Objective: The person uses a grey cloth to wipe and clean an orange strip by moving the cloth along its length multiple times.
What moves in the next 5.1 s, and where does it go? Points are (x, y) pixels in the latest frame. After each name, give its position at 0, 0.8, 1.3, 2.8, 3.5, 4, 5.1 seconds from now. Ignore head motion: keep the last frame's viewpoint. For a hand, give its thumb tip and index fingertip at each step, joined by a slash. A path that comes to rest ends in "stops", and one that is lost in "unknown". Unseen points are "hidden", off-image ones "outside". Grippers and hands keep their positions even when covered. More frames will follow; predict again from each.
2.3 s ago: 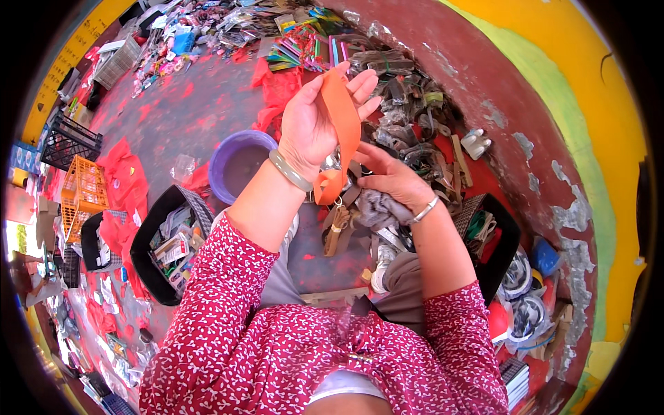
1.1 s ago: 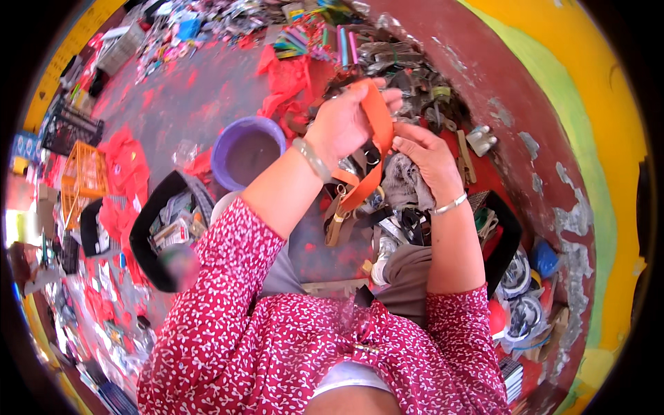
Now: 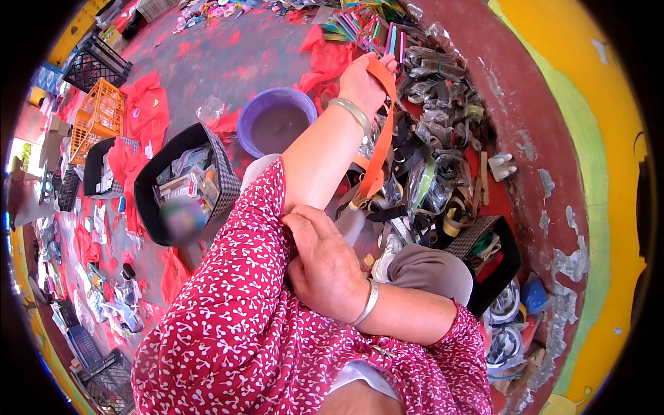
orange strap: (386, 130) (402, 90) (386, 97) (423, 102) (437, 99) (423, 105) (432, 112)
grey cloth: (350, 223) (432, 204) (438, 207) (475, 146) (443, 122) (453, 121) (452, 123)
left hand: (365, 59)/(375, 55) (387, 43)/(414, 46) (349, 24)/(368, 22) (415, 68)/(435, 75) (431, 89)/(451, 96) (434, 100)/(450, 104) (430, 95)/(444, 99)
right hand: (303, 253)/(288, 215) (423, 171)/(419, 147) (418, 186)/(408, 178) (505, 138)/(500, 129) (445, 134)/(449, 120) stops

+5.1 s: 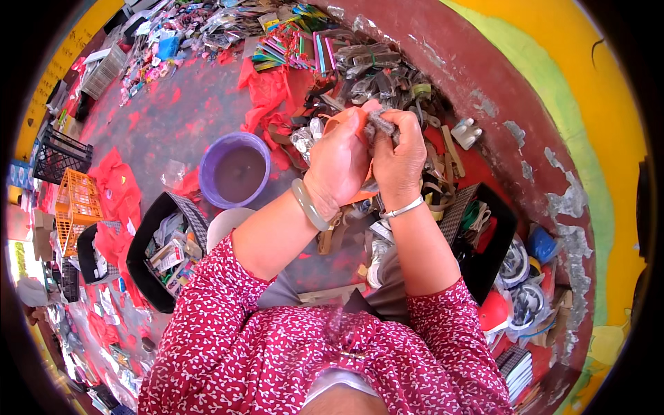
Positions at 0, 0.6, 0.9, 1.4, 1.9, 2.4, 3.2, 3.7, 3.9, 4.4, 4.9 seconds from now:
orange strap: (358, 120) (364, 124) (364, 121) (361, 112) (360, 118) (361, 118) (342, 124) (359, 121) (354, 131) (361, 191) (352, 220)
grey cloth: (380, 124) (386, 124) (383, 128) (368, 133) (366, 139) (366, 146) (393, 201) (415, 202) (400, 200) (370, 142) (370, 128)
left hand: (347, 105)/(369, 100) (353, 105)/(377, 101) (349, 103)/(373, 97) (351, 104)/(381, 107) (346, 103)/(379, 105) (347, 102)/(382, 103) (317, 78)/(337, 69) (278, 65)/(314, 62) (309, 73)/(352, 79) (339, 100)/(377, 99) (351, 110)/(383, 110)
right hand: (376, 134)/(379, 122) (382, 136)/(384, 124) (382, 138)/(379, 127) (376, 138)/(371, 126) (379, 146)/(369, 133) (382, 143)/(375, 133) (367, 187)/(352, 176) (388, 184)/(381, 182) (371, 179)/(366, 177) (387, 119)/(389, 100) (385, 133)/(374, 111)

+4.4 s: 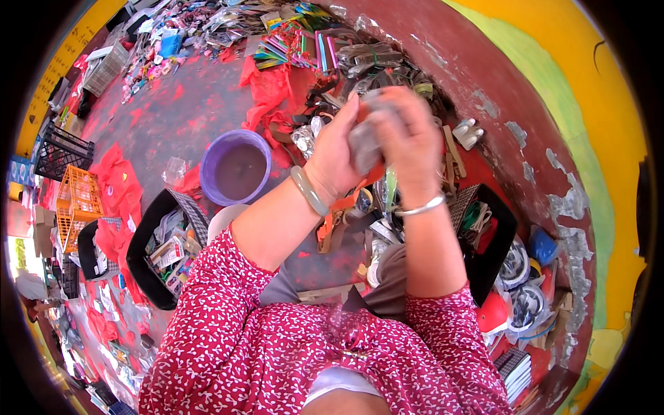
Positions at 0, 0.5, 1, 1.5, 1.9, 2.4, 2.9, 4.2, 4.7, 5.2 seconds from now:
orange strap: (358, 189) (350, 219) (349, 111) (328, 230) (350, 111) (328, 231) (350, 109) (330, 116) (331, 119) (342, 115)
grey cloth: (366, 140) (367, 126) (350, 142) (369, 126) (350, 142) (369, 125) (353, 137) (364, 201) (373, 184) (346, 130)
left hand: (336, 98)/(373, 96) (348, 108)/(380, 108) (337, 97)/(370, 94) (347, 105)/(383, 103) (336, 92)/(370, 89) (342, 100)/(375, 98) (335, 96)/(368, 93) (280, 65)/(331, 64) (314, 77)/(346, 72) (329, 94)/(369, 94)
right hand: (383, 116)/(386, 97) (382, 131)/(371, 109) (371, 142)/(366, 125) (383, 133)/(378, 116) (365, 145)/(363, 129) (377, 133)/(375, 116) (372, 134)/(369, 121) (345, 173)/(335, 164) (375, 136)/(368, 137) (351, 143)/(349, 133)

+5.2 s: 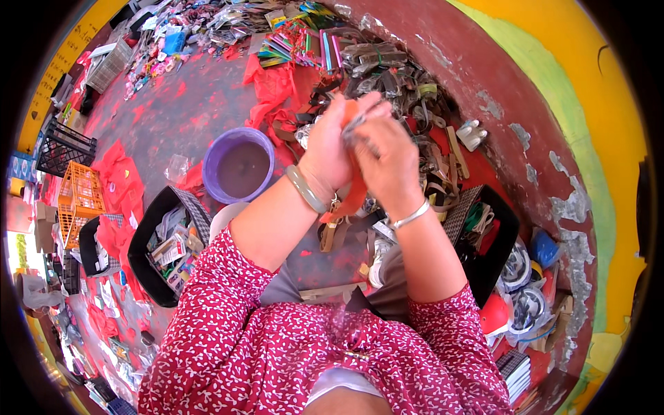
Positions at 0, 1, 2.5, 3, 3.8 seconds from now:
orange strap: (350, 114) (323, 132) (358, 112) (353, 114) (339, 121)
grey cloth: (354, 129) (364, 122) (355, 130) (348, 143) (404, 174)
left hand: (337, 92)/(377, 94) (346, 100)/(382, 102) (345, 95)/(386, 98) (335, 91)/(376, 92) (308, 74)/(356, 67)
right hand: (359, 142)/(357, 132) (369, 132)/(368, 128) (370, 133)/(372, 132) (361, 143)/(363, 146) (412, 142)/(397, 128)

